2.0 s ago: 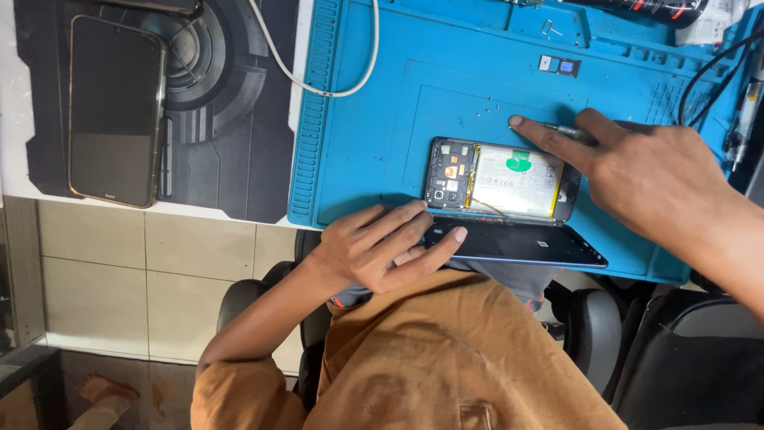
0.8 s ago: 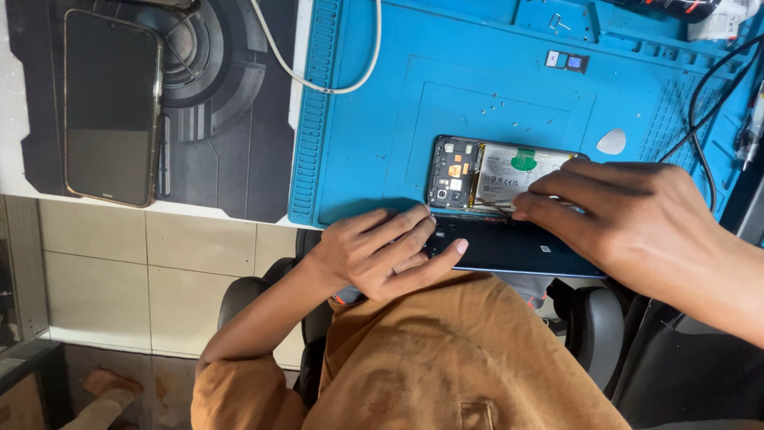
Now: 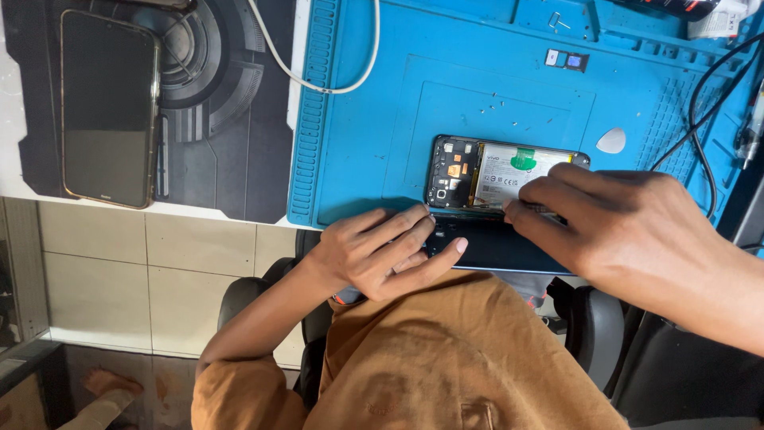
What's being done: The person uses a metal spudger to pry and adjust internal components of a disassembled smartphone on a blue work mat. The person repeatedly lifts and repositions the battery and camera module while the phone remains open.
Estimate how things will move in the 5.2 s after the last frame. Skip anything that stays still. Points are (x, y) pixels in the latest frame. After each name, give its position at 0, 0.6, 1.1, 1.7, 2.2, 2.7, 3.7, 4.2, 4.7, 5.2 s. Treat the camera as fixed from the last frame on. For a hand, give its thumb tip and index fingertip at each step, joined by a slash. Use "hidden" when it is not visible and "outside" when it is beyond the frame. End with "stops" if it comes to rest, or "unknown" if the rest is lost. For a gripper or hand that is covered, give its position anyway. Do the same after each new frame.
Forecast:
thin metal screwdriver tool: (531, 211) (530, 210) (531, 210) (491, 182) (461, 161) (502, 100) (506, 151) (476, 146) (508, 144) (473, 174)
dark blue phone back cover: (507, 246) (506, 245) (507, 245) (471, 250) (460, 231) (484, 209) (513, 226) (493, 214) (514, 219) (503, 218)
left hand: (431, 241)/(466, 240) (431, 242)/(465, 240) (429, 239)/(466, 238) (425, 241)/(461, 238) (423, 228)/(421, 213) (431, 189)/(429, 174) (448, 209)/(450, 192) (440, 210)/(447, 193) (427, 207)/(451, 199) (420, 205)/(452, 201)
right hand: (564, 227)/(525, 204) (568, 230)/(523, 206) (565, 229)/(522, 204) (509, 231)/(468, 217) (494, 190)/(459, 167) (518, 117)/(493, 71) (511, 158)/(517, 127) (522, 183)/(470, 154) (544, 176)/(487, 168) (482, 197)/(487, 170)

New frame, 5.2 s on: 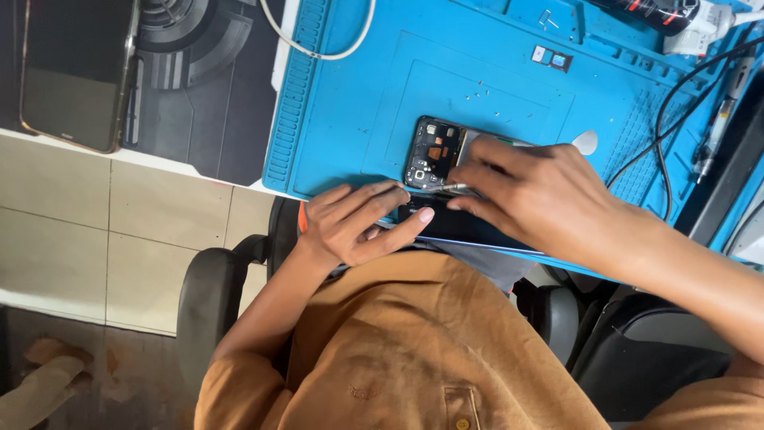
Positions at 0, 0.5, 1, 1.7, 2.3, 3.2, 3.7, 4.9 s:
thin metal screwdriver tool: (454, 188) (442, 193) (447, 191) (459, 164) (511, 84) (467, 178) (481, 184) hidden
dark blue phone back cover: (477, 231) (471, 232) (485, 235) (493, 229) (493, 228) (492, 227) (474, 225) (439, 225)
opened smartphone with exposed battery: (475, 162) (475, 162) (475, 162) (475, 162) (475, 162) (475, 162) (475, 162) (492, 160)
left hand: (402, 211)/(433, 210) (402, 216)/(434, 214) (398, 219)/(434, 217) (391, 218)/(433, 216) (388, 216)/(433, 214) (387, 219)/(434, 214) (394, 218)/(435, 215) (410, 202)/(430, 195)
right hand: (460, 209)/(467, 185) (461, 200)/(453, 182) (457, 200)/(458, 180) (460, 177)/(465, 165) (506, 103)/(511, 86) (495, 205)/(483, 179) (520, 215)/(469, 186) (509, 217)/(473, 193)

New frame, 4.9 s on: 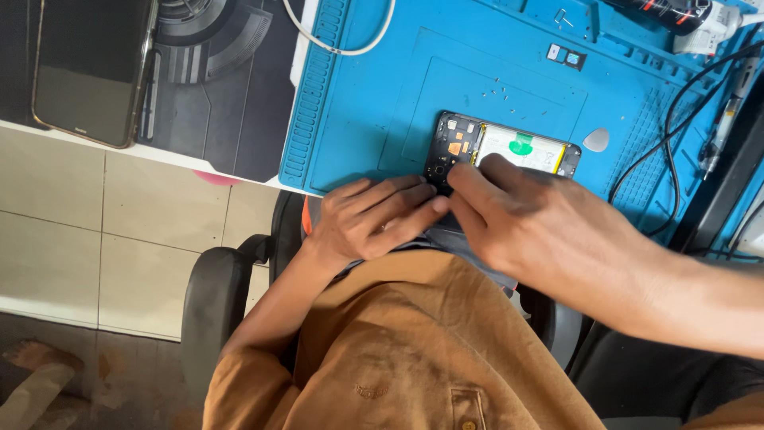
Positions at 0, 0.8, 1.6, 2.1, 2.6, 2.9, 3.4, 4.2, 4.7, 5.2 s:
thin metal screwdriver tool: hidden (489, 144) (489, 162) (490, 174) (547, 101) hidden hidden hidden (512, 147) (479, 172)
dark blue phone back cover: (451, 222) (455, 214) (470, 223) (484, 221) (512, 222) (512, 221) (511, 222) (511, 223) (511, 222) (496, 218)
right hand: (523, 214)/(486, 190) (518, 179)/(494, 160) (531, 186)/(486, 153) (521, 210)/(484, 177) (639, 143)/(571, 95) (625, 144)/(551, 95) (603, 141)/(539, 96) (579, 128)/(541, 99) (547, 164)/(528, 152) (505, 183)/(476, 168)

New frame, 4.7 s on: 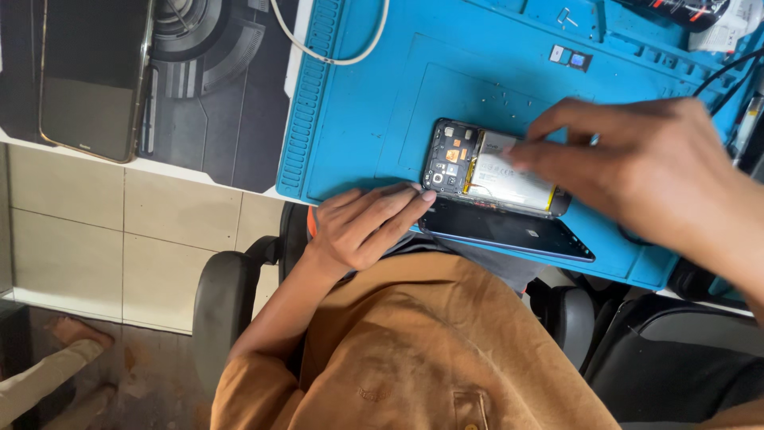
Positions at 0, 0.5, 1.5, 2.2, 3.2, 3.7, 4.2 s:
thin metal screwdriver tool: (507, 153) (474, 178) hidden hidden hidden hidden (460, 194)
dark blue phone back cover: (507, 229) (492, 225) (459, 227) (456, 225) (464, 225) (470, 230) (484, 231)
opened smartphone with exposed battery: (499, 168) (492, 164) (506, 157) (484, 161) stops
right hand: (544, 170)/(523, 158) (501, 190)/(471, 174) (476, 201)/(430, 180) (463, 201)/(492, 172) (463, 195)/(448, 162) (457, 214)/(458, 171) (443, 216)/(426, 171)

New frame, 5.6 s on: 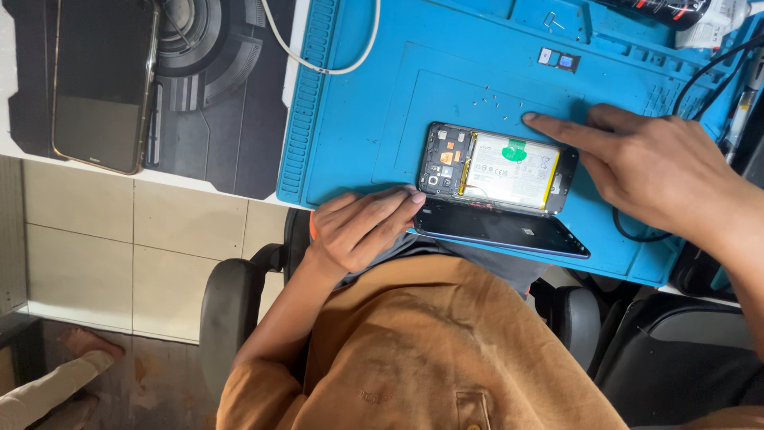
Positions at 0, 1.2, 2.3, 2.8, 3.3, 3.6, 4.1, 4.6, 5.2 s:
thin metal screwdriver tool: hidden (568, 248) (569, 240) (558, 232) (562, 232) (611, 220) (469, 174) (467, 176) (458, 151)
dark blue phone back cover: (501, 227) (496, 225) (495, 227) (496, 223) (503, 231) (496, 230) (483, 228) (464, 228) (459, 227)
left hand: (410, 204)/(417, 192) (377, 150)/(424, 139) (461, 161)/(462, 161) (461, 160)/(461, 156) (436, 271)/(451, 219) (440, 244)/(433, 224) (437, 244)/(424, 224) stops
right hand: (589, 159)/(535, 117) (551, 248)/(564, 226) (546, 245)/(559, 217) (534, 245)/(544, 203) (543, 238)/(546, 205) (565, 242)/(563, 191) (499, 191)/(486, 174) (495, 202)/(447, 172) (502, 165)/(471, 144)

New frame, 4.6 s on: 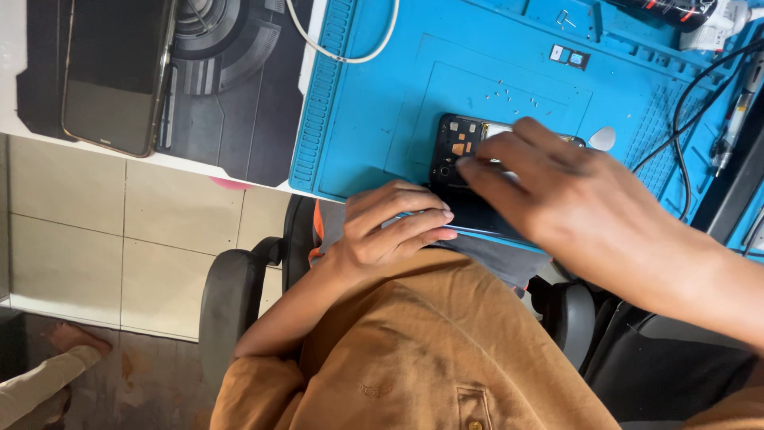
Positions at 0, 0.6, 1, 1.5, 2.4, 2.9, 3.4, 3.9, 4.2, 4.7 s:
thin metal screwdriver tool: (495, 165) (485, 141) (489, 143) (493, 147) (564, 114) (558, 111) (553, 109) (548, 105) hidden hidden
dark blue phone back cover: (487, 219) (482, 218) (481, 217) (485, 216) (523, 216) (523, 217) (520, 220) (519, 221) (519, 220) (514, 223)
right hand: (522, 193)/(475, 160) (530, 155)/(499, 133) (543, 159)/(495, 122) (539, 169)/(493, 129) (631, 168)/(572, 110) (605, 166)/(559, 116) (582, 147)/(540, 96) (587, 142)/(546, 95) (567, 128)/(542, 89) (534, 106)/(536, 95)

